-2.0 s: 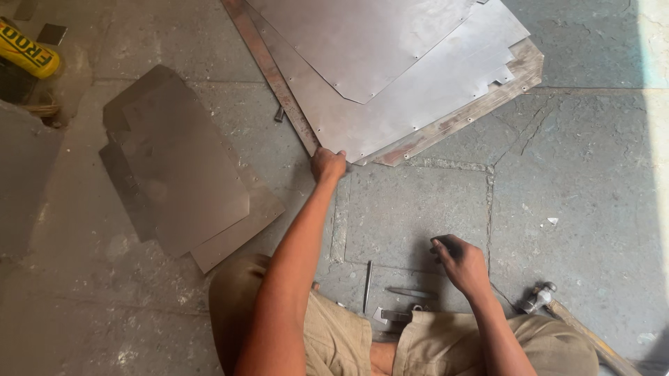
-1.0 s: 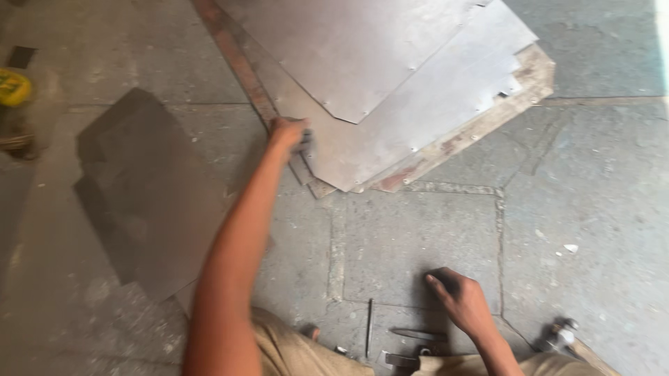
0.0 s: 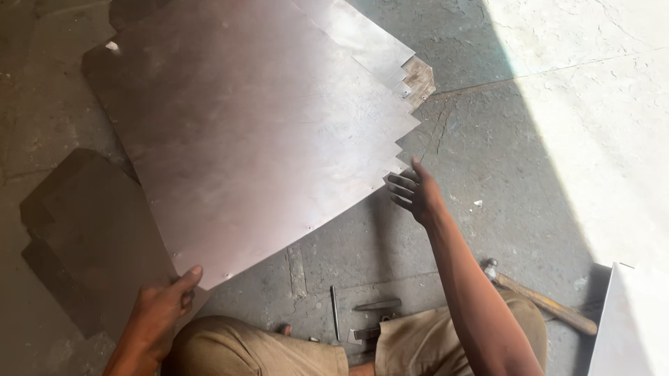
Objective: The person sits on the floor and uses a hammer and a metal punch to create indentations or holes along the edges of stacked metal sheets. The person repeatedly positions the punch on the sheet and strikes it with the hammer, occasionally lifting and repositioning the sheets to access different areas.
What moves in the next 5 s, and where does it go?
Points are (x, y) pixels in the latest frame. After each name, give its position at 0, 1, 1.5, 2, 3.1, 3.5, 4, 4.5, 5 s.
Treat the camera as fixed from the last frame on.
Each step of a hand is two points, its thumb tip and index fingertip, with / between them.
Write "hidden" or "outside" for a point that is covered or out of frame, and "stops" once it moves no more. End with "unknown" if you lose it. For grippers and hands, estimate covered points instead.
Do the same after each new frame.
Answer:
large notched metal sheet: (251, 125) (321, 200) (321, 200) (330, 167) (310, 166) stops
ball-peen hammer with wooden handle: (533, 297) (533, 297) (533, 300) (561, 308) (529, 224) (451, 239) (501, 232) (573, 193) (464, 202)
thick metal punch: (376, 305) (376, 305) (398, 302) (374, 226) (398, 215) (403, 221) (398, 198) (397, 194) (393, 193)
left hand: (202, 271)/(192, 292) (344, 292)/(344, 289) (391, 303)/(383, 298) (377, 233)/(367, 223) (400, 222)/(393, 216) (399, 223)/(395, 214) (399, 203)/(390, 197) stops
right hand: (418, 165)/(404, 176) (514, 288)/(519, 273) (513, 293)/(519, 281) (426, 210)/(432, 213) (535, 252)/(551, 233) (463, 248)/(471, 239) (468, 237)/(472, 235) (518, 230)/(521, 222) (464, 239)/(479, 243)

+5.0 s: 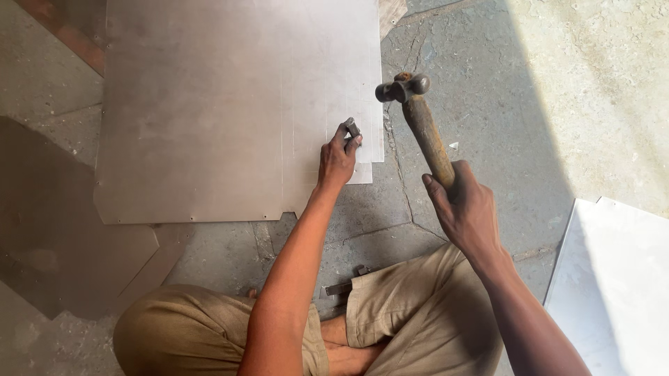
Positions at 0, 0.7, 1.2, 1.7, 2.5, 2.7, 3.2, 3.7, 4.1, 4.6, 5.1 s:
ball-peen hammer with wooden handle: (426, 138) (396, 159) (399, 163) (431, 137) (409, 162) (414, 156) (424, 149) (412, 152) (426, 167) (381, 162) (394, 155)
thick metal punch: (352, 129) (341, 130) (346, 137) (357, 134) (323, 149) (326, 149) (315, 153) (318, 152) (321, 153) (307, 154) (208, 165)
left hand: (360, 135)/(352, 128) (346, 135)/(340, 128) (352, 141)/(344, 133) (361, 141)/(350, 128) (332, 154)/(323, 145) (333, 154)/(324, 146) (322, 159)/(315, 152) (326, 159)/(316, 147) (327, 161)/(316, 150) (313, 159)/(307, 150) (219, 164)/(223, 161)
right hand: (425, 181)/(443, 184) (411, 184)/(426, 178) (412, 183)/(426, 179) (430, 168)/(448, 167) (402, 197)/(418, 201) (406, 194)/(420, 198) (416, 184)/(432, 186) (407, 186)/(424, 187) (399, 196)/(421, 190) (387, 202)/(399, 193) (368, 181)/(381, 177)

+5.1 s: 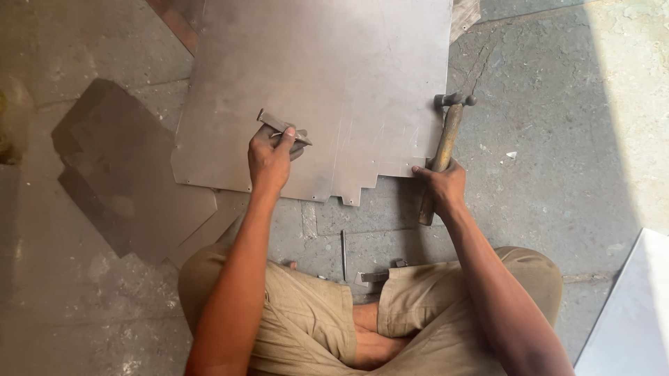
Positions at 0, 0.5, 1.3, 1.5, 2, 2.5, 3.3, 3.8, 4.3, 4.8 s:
large notched metal sheet: (317, 84) (360, 96) (356, 101) (356, 101) (371, 110) (414, 107) (414, 107) (415, 99) (414, 81) (481, 93)
ball-peen hammer with wooden handle: (445, 146) (529, 142) (491, 129) (430, 157) (464, 157) (474, 153) (450, 154) (465, 173) (566, 174) outside
thick metal punch: (284, 127) (335, 127) (384, 126) (374, 122) (243, 138) (331, 140) (353, 148) (281, 149) (331, 164) (494, 234)
left hand: (292, 129)/(294, 128) (345, 132)/(340, 129) (387, 131)/(381, 124) (378, 124)/(372, 122) (251, 141)/(244, 148) (340, 145)/(334, 144) (359, 153)/(352, 146) (289, 152)/(286, 161) (346, 160)/(344, 169) (506, 233)/(500, 245)
right hand: (416, 169)/(429, 167) (493, 164)/(508, 163) (457, 158)/(475, 151) (436, 189)/(451, 184) (448, 192)/(463, 191) (452, 183)/(467, 183) (427, 178)/(442, 175) (443, 197)/(452, 201) (524, 194)/(532, 191) (630, 263)/(654, 268)

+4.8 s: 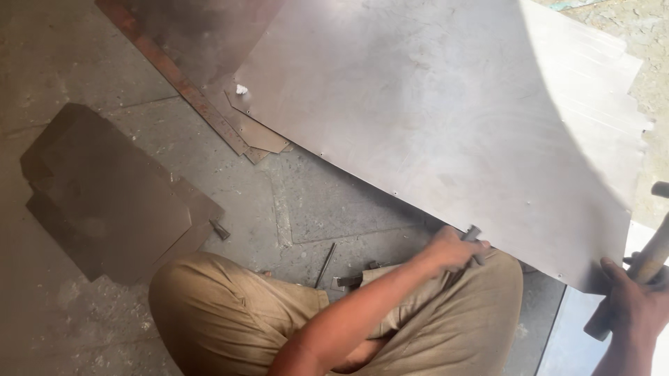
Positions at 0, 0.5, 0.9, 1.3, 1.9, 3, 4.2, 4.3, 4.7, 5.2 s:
large notched metal sheet: (455, 104) (439, 91) stops
ball-peen hammer with wooden handle: (646, 261) (594, 211) (564, 140) (454, 144) (543, 107) (505, 5) outside outside (553, 93) (540, 325)
thick metal punch: (471, 240) (396, 136) (409, 135) (410, 137) (459, 39) outside (433, 1) (437, 4) (435, 40) (408, 215)
left hand: (483, 238)/(478, 251) (401, 147)/(394, 144) (412, 149)/(401, 150) (409, 151)/(402, 144) (453, 66)/(449, 55) (438, 23)/(432, 29) (433, 29)/(427, 32) (434, 34)/(428, 33) (428, 72)/(421, 78) (412, 220)/(405, 219)
right hand: (606, 264)/(630, 268) (561, 251)/(581, 248) (521, 200)/(546, 197) (473, 187)/(482, 186) (508, 166)/(521, 174) (482, 90)/(501, 90) (498, 30)/(524, 24) (488, 32)/(511, 27) (521, 161)/(537, 167) (525, 346)/(535, 366)

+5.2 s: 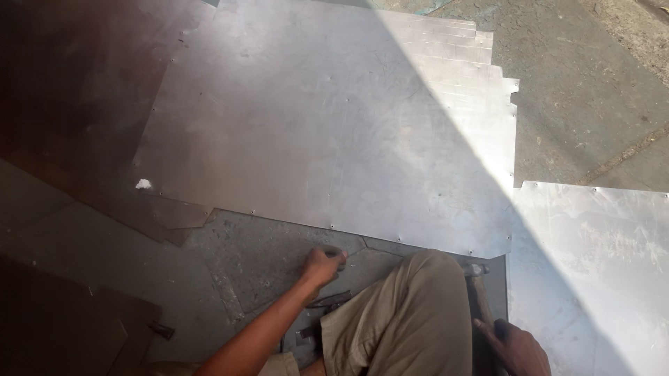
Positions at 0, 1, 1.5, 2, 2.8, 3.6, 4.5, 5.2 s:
large notched metal sheet: (340, 120) (236, 96) (206, 123) (200, 126) (180, 201) (173, 208) (149, 201) (184, 199)
ball-peen hammer with wooden handle: (482, 303) (461, 326) (461, 326) (461, 326) (461, 326) (461, 326) (461, 326) (448, 200)
thick metal punch: (334, 257) (331, 284) (328, 298) stops
left hand: (345, 255)/(339, 255) (130, 161)/(122, 172) (226, 244)/(231, 249) (164, 240)/(186, 245) (166, 301)/(175, 308) (284, 272)/(294, 278) (271, 241)/(276, 246) (284, 226)/(228, 208)
right hand: (481, 325)/(497, 337) (280, 247)/(278, 261) (312, 243)/(313, 245) (361, 196)/(361, 196) (344, 213)/(355, 215) (323, 212)/(338, 208) (474, 233)/(489, 226) (451, 227)/(477, 193)

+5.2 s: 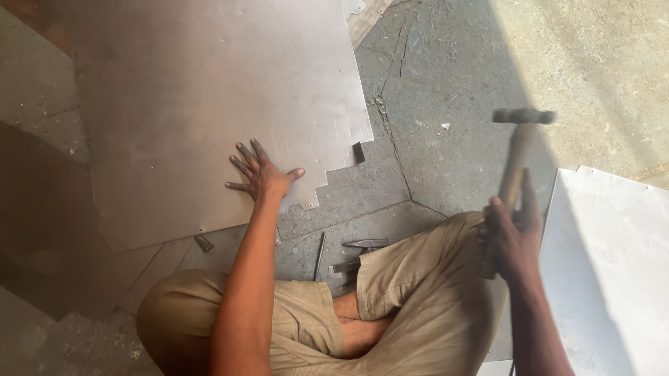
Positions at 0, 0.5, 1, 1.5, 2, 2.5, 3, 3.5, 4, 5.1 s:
ball-peen hammer with wooden handle: (512, 175) (412, 165) (385, 181) (404, 160) (354, 196) (360, 149) (362, 157) (368, 153) (361, 169) (365, 155)
right hand: (493, 206)/(525, 178) (407, 191)/(427, 167) (390, 205)/(410, 174) (392, 202)/(423, 173) (376, 219)/(396, 191) (396, 184)/(407, 175) (408, 181)/(418, 174) (411, 180)/(420, 170) (416, 180)/(421, 172) (415, 176)/(421, 167)

